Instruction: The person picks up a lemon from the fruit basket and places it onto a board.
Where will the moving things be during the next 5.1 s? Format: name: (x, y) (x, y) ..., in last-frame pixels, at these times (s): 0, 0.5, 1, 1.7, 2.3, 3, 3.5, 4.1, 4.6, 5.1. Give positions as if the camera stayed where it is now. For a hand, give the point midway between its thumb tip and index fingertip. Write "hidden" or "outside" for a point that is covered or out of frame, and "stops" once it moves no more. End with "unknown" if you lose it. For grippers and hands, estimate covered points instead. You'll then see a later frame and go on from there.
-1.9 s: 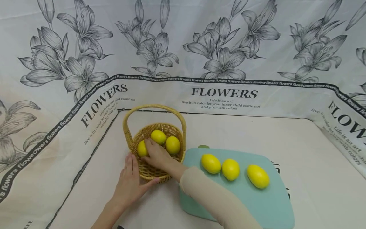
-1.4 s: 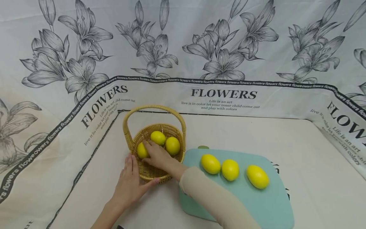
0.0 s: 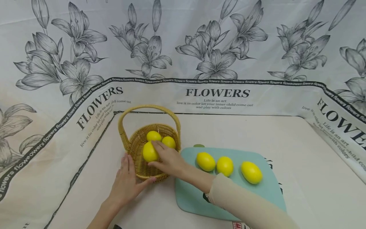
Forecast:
yellow lemon: (151, 152) (155, 156) (165, 158) (178, 165) (189, 172) (199, 184) (202, 188) (204, 189) (198, 191) (198, 191)
right hand: (156, 151) (161, 155) (170, 157) (183, 165) (193, 172) (204, 184) (207, 187) (208, 188) (208, 188) (198, 175)

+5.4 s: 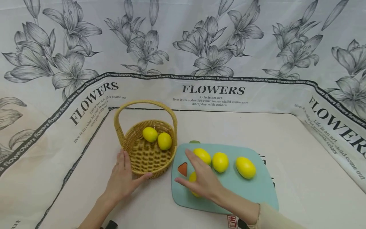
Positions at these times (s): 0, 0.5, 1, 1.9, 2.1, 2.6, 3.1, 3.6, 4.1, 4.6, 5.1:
yellow lemon: (165, 141) (165, 141) (165, 141) (165, 141) (165, 141) (165, 141) (164, 140) (163, 141) (160, 144) (159, 146) (156, 146)
right hand: (186, 164) (176, 160) (170, 154) (164, 147) (163, 145) (163, 145) (165, 144) (168, 142) (165, 143) (162, 147) (160, 145)

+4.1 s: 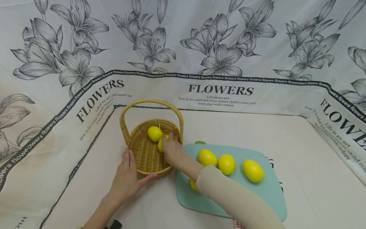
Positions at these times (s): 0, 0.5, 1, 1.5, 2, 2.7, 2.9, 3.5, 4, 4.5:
yellow lemon: (165, 144) (164, 146) (162, 146) (162, 145) (172, 149) (193, 157) (200, 158) (218, 168) (225, 178) (223, 184)
right hand: (171, 143) (167, 147) (165, 145) (166, 144) (176, 148) (197, 156) (203, 159) (221, 167) (227, 177) (224, 183)

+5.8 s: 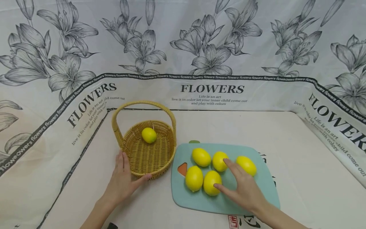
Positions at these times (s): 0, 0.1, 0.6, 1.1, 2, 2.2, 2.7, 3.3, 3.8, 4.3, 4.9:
right hand: (225, 171) (224, 168) (203, 156) (188, 154) (160, 145) (157, 141) (155, 137) (152, 134) stops

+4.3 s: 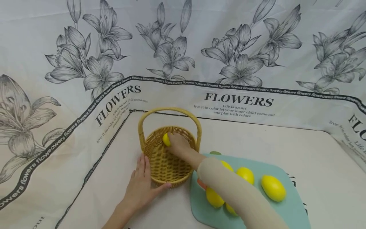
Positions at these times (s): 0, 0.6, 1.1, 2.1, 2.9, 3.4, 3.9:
yellow lemon: (169, 139) (169, 141) (171, 140) (187, 152) (213, 169) (246, 181) (266, 196)
right hand: (173, 140) (175, 140) (177, 142) (193, 153) (219, 169) (251, 181) (270, 196)

